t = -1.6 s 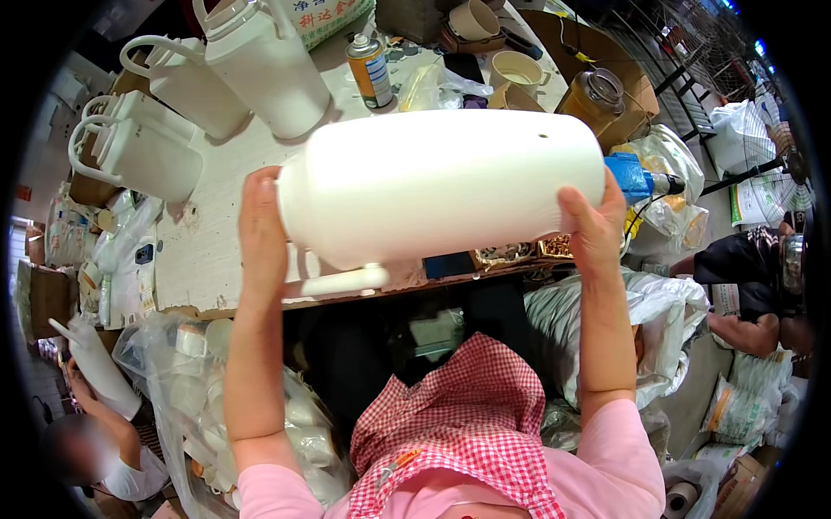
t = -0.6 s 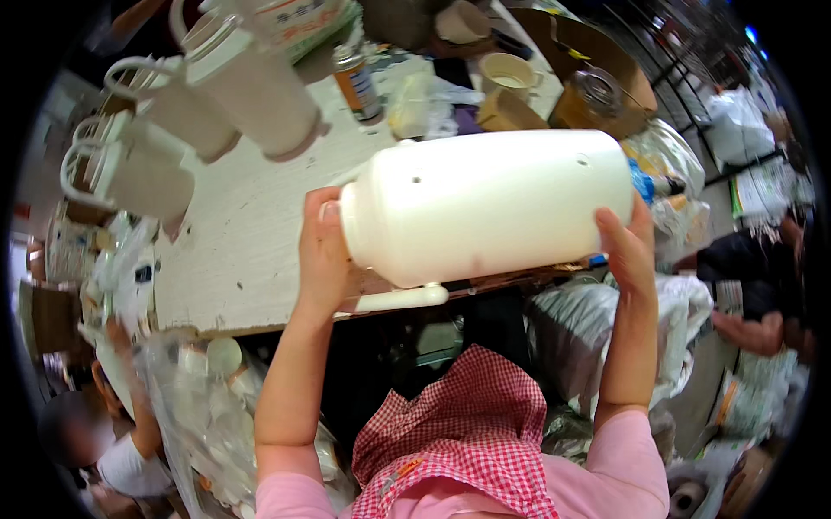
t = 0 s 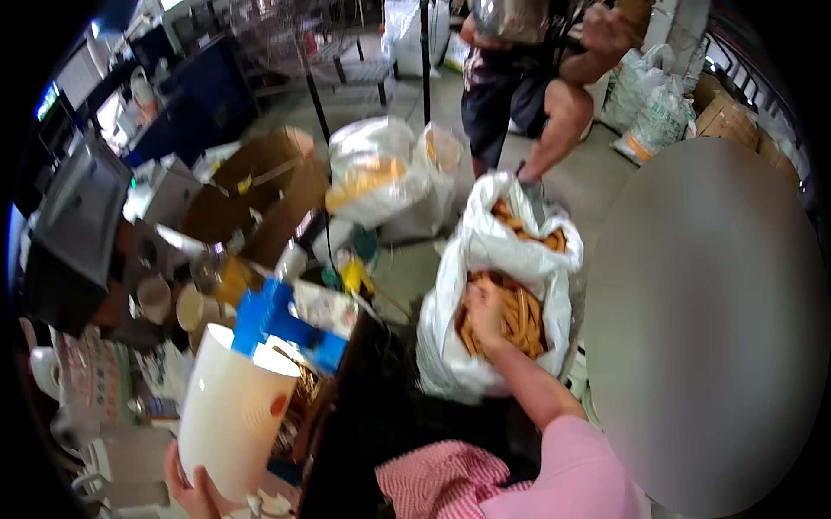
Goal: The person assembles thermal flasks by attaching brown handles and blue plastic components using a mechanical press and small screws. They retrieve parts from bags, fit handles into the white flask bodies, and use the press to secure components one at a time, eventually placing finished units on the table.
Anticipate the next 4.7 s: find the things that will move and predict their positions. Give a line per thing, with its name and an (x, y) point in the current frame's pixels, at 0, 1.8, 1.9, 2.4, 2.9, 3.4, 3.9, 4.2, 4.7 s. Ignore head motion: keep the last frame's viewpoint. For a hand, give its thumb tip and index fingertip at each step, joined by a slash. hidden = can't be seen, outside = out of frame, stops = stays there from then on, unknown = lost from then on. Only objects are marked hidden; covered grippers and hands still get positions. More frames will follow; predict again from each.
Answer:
white flask body with carry handle: (234, 415) (229, 413) (228, 413) (236, 427) (225, 427) (225, 448) stops
brown side handle: hidden (434, 461) (436, 460) (425, 471) (282, 483) (173, 435) (179, 430) (169, 436) (171, 438)
left hand: (199, 466)/(176, 444) (194, 465)/(172, 443) (195, 465)/(173, 444) (207, 477)/(183, 458) (204, 448)/(177, 433) (216, 457)/(180, 436) stops
right hand: (467, 288)/(466, 287) (409, 449)/(390, 453) (409, 447)/(393, 450) (418, 465)/(408, 465) (295, 497)/(269, 473) (164, 458)/(174, 439) (162, 441)/(178, 422) (175, 454)/(167, 423) (187, 460)/(171, 427)

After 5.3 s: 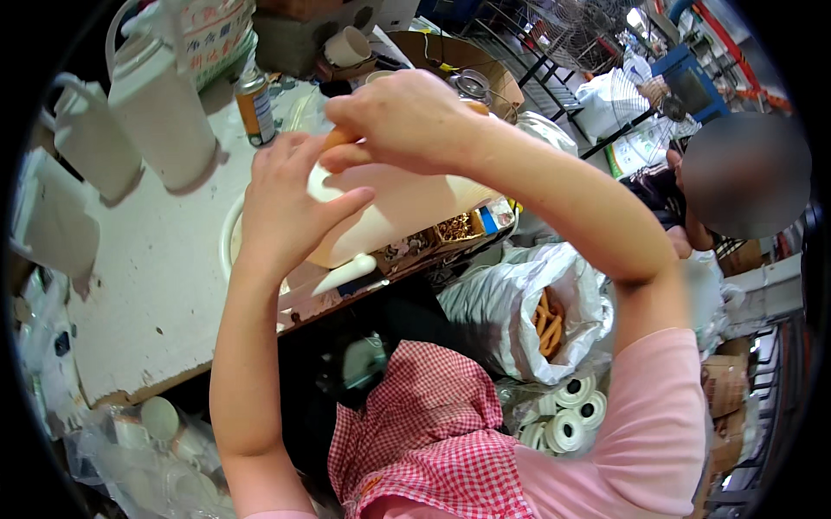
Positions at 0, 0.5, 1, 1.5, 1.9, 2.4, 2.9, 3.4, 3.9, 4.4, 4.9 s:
white flask body with carry handle: (390, 201) (414, 176) (271, 211) (234, 347) (250, 344) (250, 345) (259, 343) (254, 343) (254, 340) (262, 237) (306, 196)
brown side handle: (403, 114) (405, 91) (209, 101) (141, 324) (166, 333) (169, 332) (175, 328) (172, 334) (172, 334) (174, 189) (229, 151)
small brass screw: hidden hidden hidden (446, 207) (328, 168) (332, 175) (333, 165) (333, 165) (333, 165) hidden hidden
left hand: (353, 195)/(328, 144) (381, 112)/(355, 107) (167, 137)/(158, 150) (133, 369)/(133, 374) (161, 376)/(153, 379) (163, 380)/(154, 379) (163, 374)/(152, 375) (168, 380)/(156, 380) (167, 381)/(155, 380) (142, 245)/(125, 248) (201, 188)/(175, 192)
right hand: (334, 160)/(358, 123) (492, 135)/(473, 133) (465, 214)/(464, 211) (438, 211)/(442, 204) (336, 167)/(334, 161) (338, 169)/(331, 159) (379, 227)/(377, 223) (361, 174)/(363, 163) (349, 170)/(352, 165) (341, 210)/(326, 192) (381, 183)/(363, 169)

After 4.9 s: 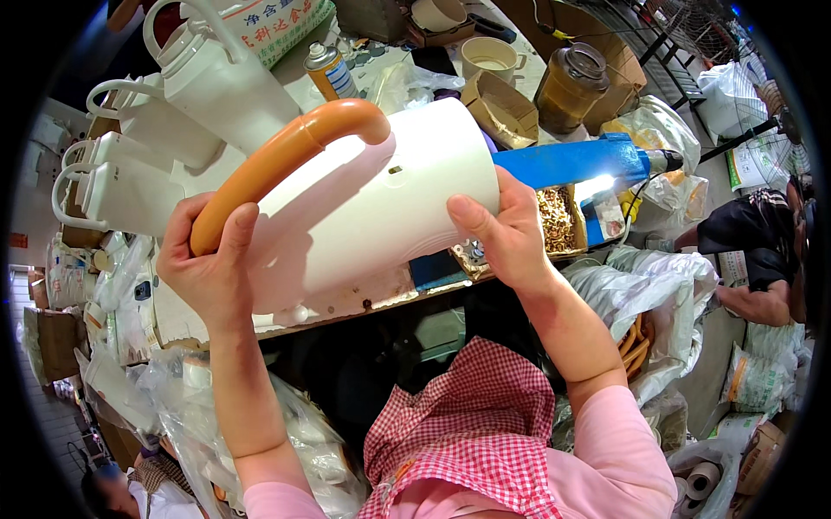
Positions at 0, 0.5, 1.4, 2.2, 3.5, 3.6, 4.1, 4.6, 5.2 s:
white flask body with carry handle: (364, 208) (358, 223) (349, 221) (353, 230) (484, 361) (480, 366) (469, 411) (455, 421) (475, 424)
brown side handle: (279, 156) (299, 145) (335, 162) (339, 173) (491, 408) (485, 418) (414, 463) (415, 471) (444, 478)
white round base cap: hidden hidden hidden hidden (617, 450) (642, 432) (549, 324) (537, 319) (570, 322)
left hand: (248, 200)/(225, 201) (301, 154)/(277, 158) (350, 157)/(327, 161) (350, 174)/(320, 171) (446, 420)/(453, 380) (450, 423)/(459, 384) (405, 453)/(410, 425) (428, 468)/(417, 435) (447, 473)/(437, 450)
right hand: (453, 197)/(439, 171) (442, 192)/(430, 179) (425, 181)/(405, 170) (423, 186)/(408, 178) (616, 453)/(626, 454) (643, 446)/(648, 445) (560, 416)/(578, 362) (540, 407)/(543, 353) (647, 366)/(571, 269)

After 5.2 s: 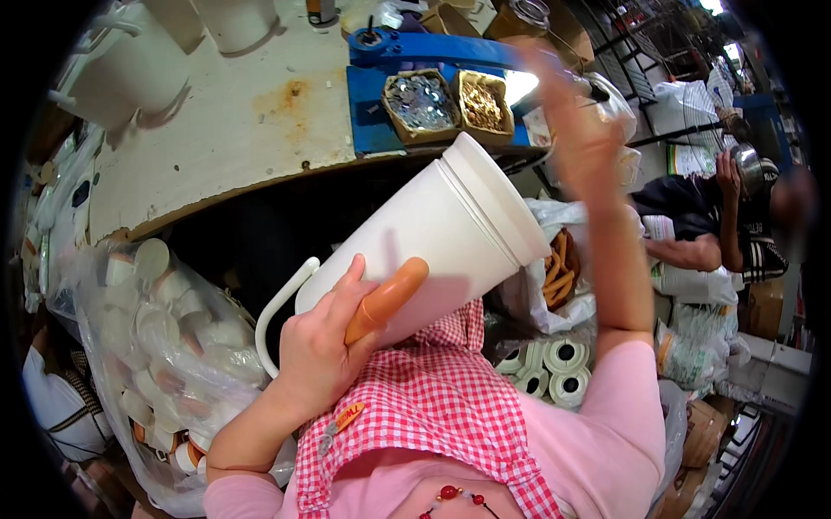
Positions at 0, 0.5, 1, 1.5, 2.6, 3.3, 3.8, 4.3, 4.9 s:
white flask body with carry handle: (409, 259) (381, 277) (48, 234) (55, 216) (62, 215) stops
brown side handle: (379, 305) (329, 322) (59, 231) (62, 208) stops
white round base cap: (497, 197) (496, 195) (122, 233) (117, 220) (110, 218) stops
white flask body with carry handle: (136, 62) (136, 62) (136, 62) (136, 62) (299, 254) (345, 294) (336, 292) (344, 292) (350, 285)
small brass screw: hidden hidden hidden hidden hidden hidden (476, 92) (488, 90) (365, 15)
left hand: (379, 327)/(369, 283) (332, 340)/(322, 299) (75, 223)/(73, 218) (84, 197)/(80, 185) (135, 309)/(118, 297) (235, 308)/(235, 286) (229, 293)/(233, 275) (235, 300)/(227, 282) (244, 286)/(236, 267)
right hand: (573, 127)/(497, 86) (542, 154)/(480, 141) (481, 171)/(456, 166) (464, 188)/(454, 194) (388, 217)/(389, 189) (481, 122)/(482, 118) (473, 95)/(476, 94) (488, 98)/(487, 94) (381, 13)/(374, 15)

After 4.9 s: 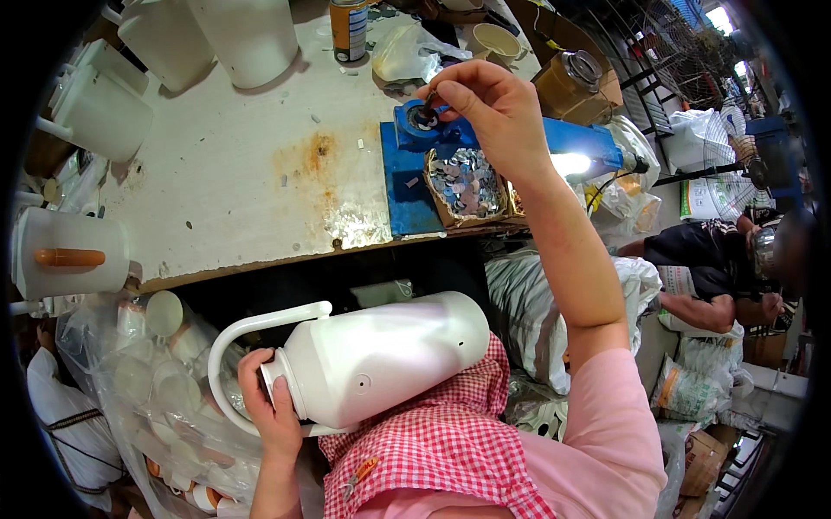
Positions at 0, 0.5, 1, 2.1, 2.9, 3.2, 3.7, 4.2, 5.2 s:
white flask body with carry handle: (380, 358) (381, 358) (378, 359) (381, 355) (255, 188) (434, 135) (480, 138) (476, 136) (417, 114)
small metal washer: hidden hidden (446, 187) (430, 92) hidden hidden hidden hidden hidden
left hand: (282, 379)/(269, 354) (278, 378)/(267, 353) (277, 376)/(268, 353) (280, 369)/(271, 348) (96, 253)/(113, 234) (247, 106)/(270, 112) (316, 108)/(329, 118) (318, 102)/(332, 116) (388, 96)/(388, 57)
right hand: (443, 86)/(433, 85) (453, 119)/(451, 106) (451, 195)/(451, 190) (442, 103)/(443, 98) (384, 145)/(384, 116) (560, 141)/(563, 121) (587, 156)/(590, 136) (585, 150)/(587, 134) (556, 209)/(578, 206)

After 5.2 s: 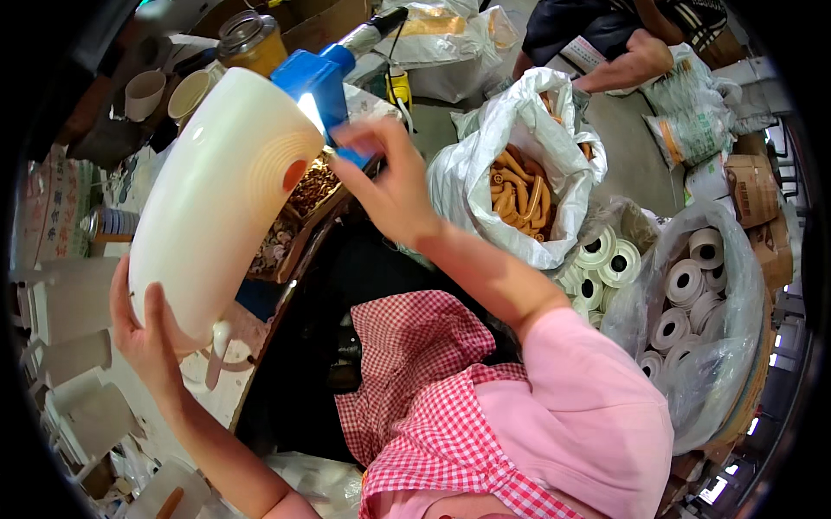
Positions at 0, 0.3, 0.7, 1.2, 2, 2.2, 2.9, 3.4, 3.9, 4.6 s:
white flask body with carry handle: (214, 201) (200, 213) (209, 213) (195, 220) (210, 257) (210, 256) (208, 259) (201, 260) (214, 219) (160, 313)
brown side handle: hidden hidden hidden (532, 179) (171, 216) (165, 215) (132, 239) (134, 234) (158, 170) (72, 307)
left hand: (148, 282)/(125, 257) (127, 293)/(110, 265) (127, 291)/(115, 264) (129, 299)/(112, 273) (168, 250)/(138, 241) (168, 244)/(141, 235) (174, 249)/(148, 242) (175, 253)/(139, 242) (165, 237)/(132, 225) (71, 344)/(77, 347)
right hand: (338, 175)/(356, 145) (538, 193)/(536, 195) (521, 199)/(529, 191) (528, 163)/(533, 155) (119, 240)/(139, 227) (122, 236)/(140, 219) (140, 264)/(124, 232) (137, 269)/(126, 233) (276, 51)/(300, 40) (342, 150)/(341, 149)

